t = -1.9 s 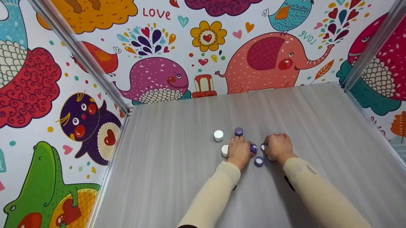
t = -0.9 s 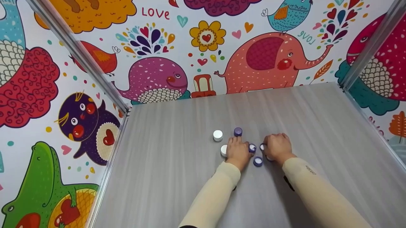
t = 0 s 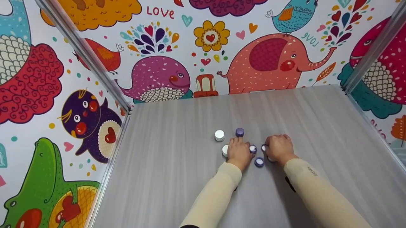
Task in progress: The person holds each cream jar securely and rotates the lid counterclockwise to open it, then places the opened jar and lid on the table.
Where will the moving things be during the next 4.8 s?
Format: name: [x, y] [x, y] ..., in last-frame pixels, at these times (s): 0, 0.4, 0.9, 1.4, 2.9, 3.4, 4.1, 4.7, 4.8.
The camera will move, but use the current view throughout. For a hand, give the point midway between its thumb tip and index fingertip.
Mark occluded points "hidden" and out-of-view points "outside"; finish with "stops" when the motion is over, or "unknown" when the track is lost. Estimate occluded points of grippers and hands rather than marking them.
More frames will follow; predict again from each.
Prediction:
round purple jar lid: [240, 131] [240, 131] [240, 131] [240, 131] [240, 131] [242, 131] [242, 138] stops
left hand: [250, 153] [250, 154] [248, 154] [240, 140] [239, 136] [240, 136] [240, 143] stops

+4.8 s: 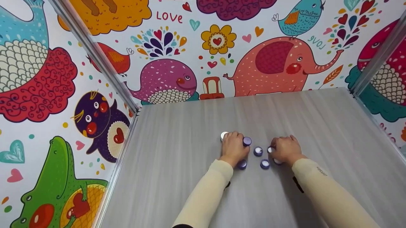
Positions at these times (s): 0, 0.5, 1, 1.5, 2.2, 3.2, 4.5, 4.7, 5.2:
right hand: [272, 152] [254, 145] [251, 147] [252, 147] [252, 146] stops

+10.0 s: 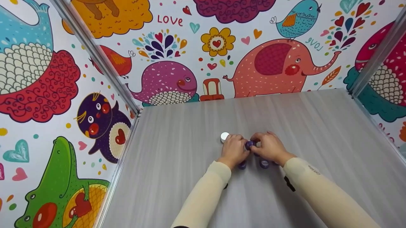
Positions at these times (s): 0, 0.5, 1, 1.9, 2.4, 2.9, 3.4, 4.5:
round purple jar lid: [250, 144] [251, 143] [261, 139] [266, 140] [268, 141] [267, 141] stops
right hand: [252, 147] [253, 145] [260, 143] [266, 144] stops

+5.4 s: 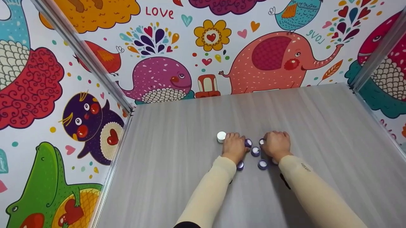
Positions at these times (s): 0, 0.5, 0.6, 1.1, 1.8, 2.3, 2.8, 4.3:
left hand: [246, 147] [247, 146] [247, 146] [247, 146] [244, 144] [230, 159] [231, 171] [239, 170]

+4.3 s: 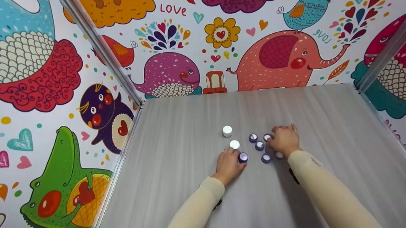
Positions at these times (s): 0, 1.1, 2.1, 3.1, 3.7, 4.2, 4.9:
right hand: [272, 138] [259, 141] [241, 156] [242, 158] stops

